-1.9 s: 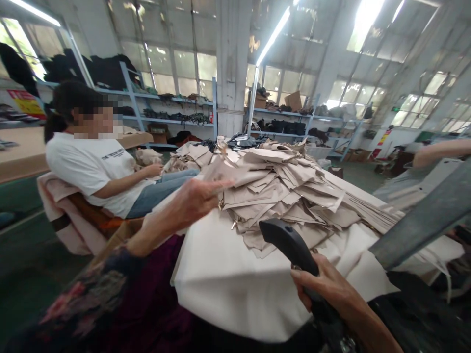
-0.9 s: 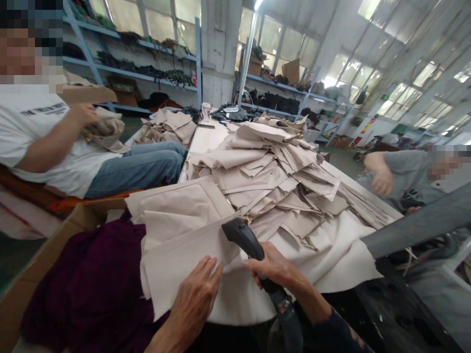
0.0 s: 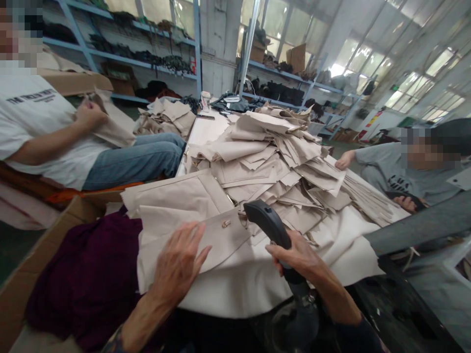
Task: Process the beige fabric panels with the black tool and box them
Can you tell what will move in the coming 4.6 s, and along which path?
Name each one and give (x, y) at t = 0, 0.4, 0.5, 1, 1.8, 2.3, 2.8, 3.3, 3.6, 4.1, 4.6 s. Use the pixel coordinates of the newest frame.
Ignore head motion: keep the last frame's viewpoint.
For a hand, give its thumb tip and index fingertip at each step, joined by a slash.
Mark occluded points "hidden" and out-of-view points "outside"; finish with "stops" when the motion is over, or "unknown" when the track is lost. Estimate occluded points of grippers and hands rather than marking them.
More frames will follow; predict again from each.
black handheld trimming tool: (271, 226) (278, 241) (280, 242) (274, 266) (252, 249) (252, 238) (247, 241) (256, 236) (235, 237) (230, 302) outside
beige fabric panel with zipper: (184, 221) (171, 215) (162, 202) (181, 231) (173, 232) (174, 231) (174, 230) (185, 248) (180, 263) outside outside
left hand: (209, 247)/(207, 230) (194, 218)/(202, 213) (190, 205)/(201, 195) (213, 253)/(220, 238) (221, 256)/(223, 243) (223, 256)/(222, 246) (223, 256)/(224, 247) (186, 198)/(187, 196) (187, 213)/(197, 206) (191, 322)/(197, 271) outside/(213, 309)
right hand: (265, 248)/(273, 253) (276, 268)/(285, 273) (278, 271)/(288, 276) (278, 300)/(282, 303) (252, 274)/(261, 279) (250, 259)/(258, 264) (249, 261)/(257, 261) (255, 263)/(262, 264) (238, 270)/(242, 269) outside/(238, 346) outside

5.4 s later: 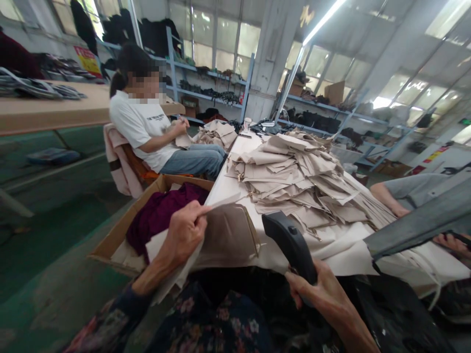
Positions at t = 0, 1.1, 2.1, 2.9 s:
black handheld trimming tool: (291, 245) (271, 227) (273, 214) (252, 205)
beige fabric panel with zipper: (213, 235) (217, 209) stops
left hand: (203, 214)/(215, 213) (235, 213)/(241, 206) (238, 212)/(243, 207) (236, 216)/(239, 214)
right hand: (284, 272)/(294, 284) (268, 242)/(271, 245) (270, 227)/(275, 231) (250, 217)/(255, 221)

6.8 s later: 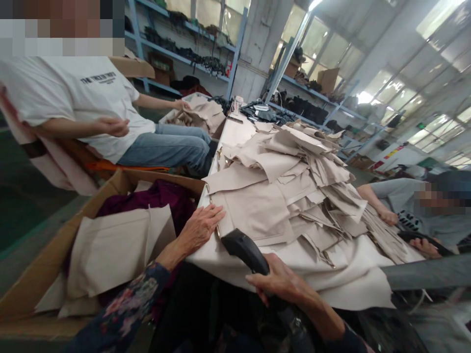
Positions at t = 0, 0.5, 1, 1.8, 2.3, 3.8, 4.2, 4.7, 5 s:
black handheld trimming tool: (247, 252) (245, 253) (254, 234) (246, 220) (243, 221) (285, 246) (312, 263) (294, 281) (270, 255)
beige fabric panel with zipper: (249, 203) (248, 207) (250, 203) (268, 203) (271, 206) (275, 219) (243, 186) (236, 217) (232, 211)
left hand: (215, 222)/(226, 215) (215, 222)/(225, 215) (216, 222)/(224, 215) (219, 198)/(213, 209) (222, 205)/(217, 217) (234, 201)/(228, 203) (244, 193)/(254, 184) (240, 252)/(246, 233) (237, 253)/(247, 237)
right hand: (249, 276)/(254, 276) (249, 279)/(254, 280) (252, 255)/(258, 257) (246, 241)/(250, 242) (243, 239)/(247, 244) (282, 272)/(287, 271) (309, 289)/(314, 294) (299, 315)/(304, 321) (274, 284)/(279, 288)

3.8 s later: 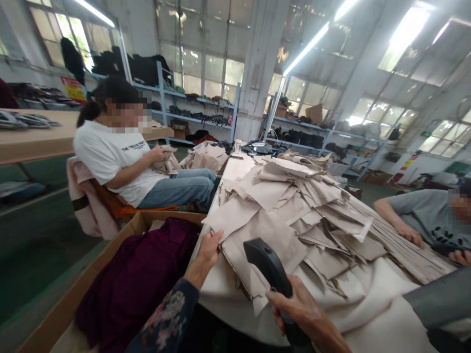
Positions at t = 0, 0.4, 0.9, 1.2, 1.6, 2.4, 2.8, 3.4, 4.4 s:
black handheld trimming tool: (269, 268) (295, 283) (283, 308) (260, 280) (259, 279) (262, 272) (241, 275) (221, 255) (234, 273)
beige fabric panel with zipper: (258, 240) (216, 210) (221, 241) (220, 238) (218, 239) (223, 242) (230, 241) (233, 243) (235, 245)
left hand: (226, 229)/(221, 231) (226, 219)/(235, 210) (234, 282)/(240, 261) (232, 283)/(241, 265) (225, 283)/(241, 264) (193, 255)/(197, 252) (199, 260)/(200, 257) (202, 262)/(205, 255) (218, 290)/(224, 280)
right hand: (266, 294)/(273, 295) (291, 310)/(301, 320) (288, 347)/outside (263, 312)/(269, 318) (263, 307)/(271, 316) (260, 293)/(267, 297) (241, 307)/(246, 308) (220, 286)/(227, 287) (234, 296)/(240, 298)

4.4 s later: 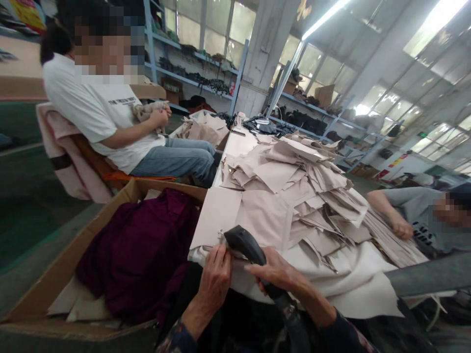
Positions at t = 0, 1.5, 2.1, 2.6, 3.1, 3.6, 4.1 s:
black handheld trimming tool: (247, 246) (249, 239) (307, 237) (328, 269) (263, 287) (254, 260) (247, 248)
beige fabric panel with zipper: (244, 221) (242, 220) (238, 220) (232, 201) (230, 214) (227, 227) (226, 240)
left hand: (227, 259)/(232, 251) (248, 279)/(257, 264) (256, 244)/(257, 245) (206, 173)/(208, 186) unknown
right hand: (248, 266)/(252, 268) (254, 262)/(261, 266) (306, 259)/(314, 272) (327, 302)/(333, 312) (268, 327)/(272, 323) (255, 292)/(257, 288) (248, 276)/(253, 276)

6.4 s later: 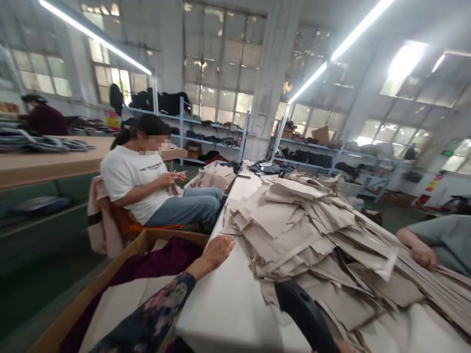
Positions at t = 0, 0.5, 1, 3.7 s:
beige fabric panel with zipper: (261, 214) (266, 212) (231, 284) (197, 287)
left hand: (233, 243)/(232, 247) (260, 216)/(259, 218) (218, 321)/outside (231, 319)/(235, 315)

